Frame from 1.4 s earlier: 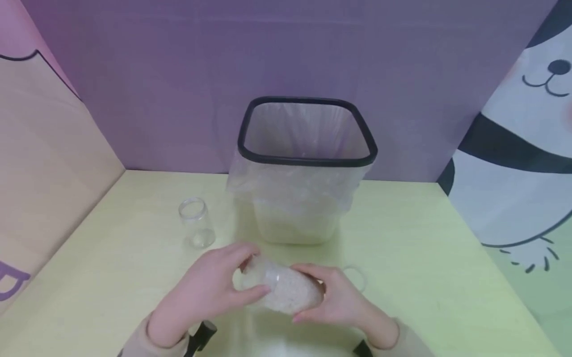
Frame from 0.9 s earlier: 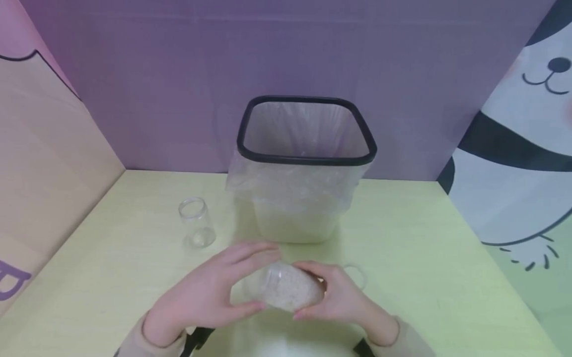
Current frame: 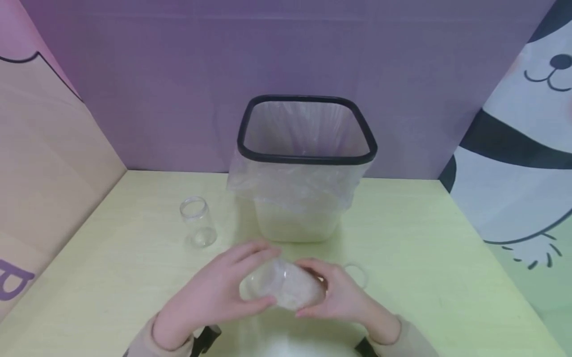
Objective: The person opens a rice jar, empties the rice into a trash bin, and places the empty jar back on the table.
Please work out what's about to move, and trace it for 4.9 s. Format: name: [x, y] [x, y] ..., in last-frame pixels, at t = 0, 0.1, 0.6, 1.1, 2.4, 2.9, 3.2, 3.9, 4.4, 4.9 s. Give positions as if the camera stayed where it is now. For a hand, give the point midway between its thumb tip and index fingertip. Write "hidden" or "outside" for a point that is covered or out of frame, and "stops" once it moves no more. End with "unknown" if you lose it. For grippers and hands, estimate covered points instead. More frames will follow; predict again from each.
clear plastic rice jar: [293, 286] [293, 288] [289, 287] [297, 276] [306, 265] [304, 269] [302, 269] [292, 274] [287, 276] [277, 272]
clear round jar lid: [264, 281] [266, 282] [254, 263] [249, 249] [235, 271] [235, 272] hidden hidden hidden hidden
left hand: [279, 274] [281, 277] [269, 262] [257, 247] [239, 271] [243, 268] [265, 254] [287, 270] [287, 270] [281, 264]
right hand: [294, 290] [293, 292] [294, 289] [301, 281] [311, 272] [310, 273] [308, 274] [299, 279] [297, 283] [295, 286]

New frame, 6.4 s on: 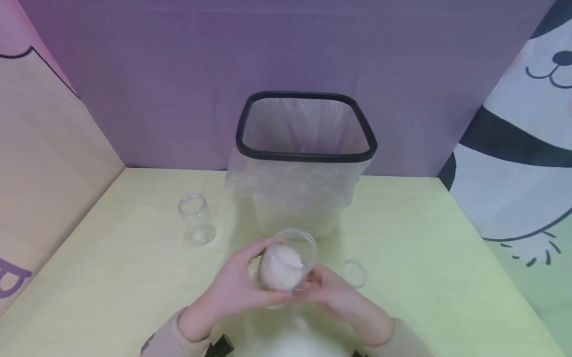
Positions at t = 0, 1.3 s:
clear plastic rice jar: [286, 264] [224, 108]
left hand: [288, 266] [223, 111]

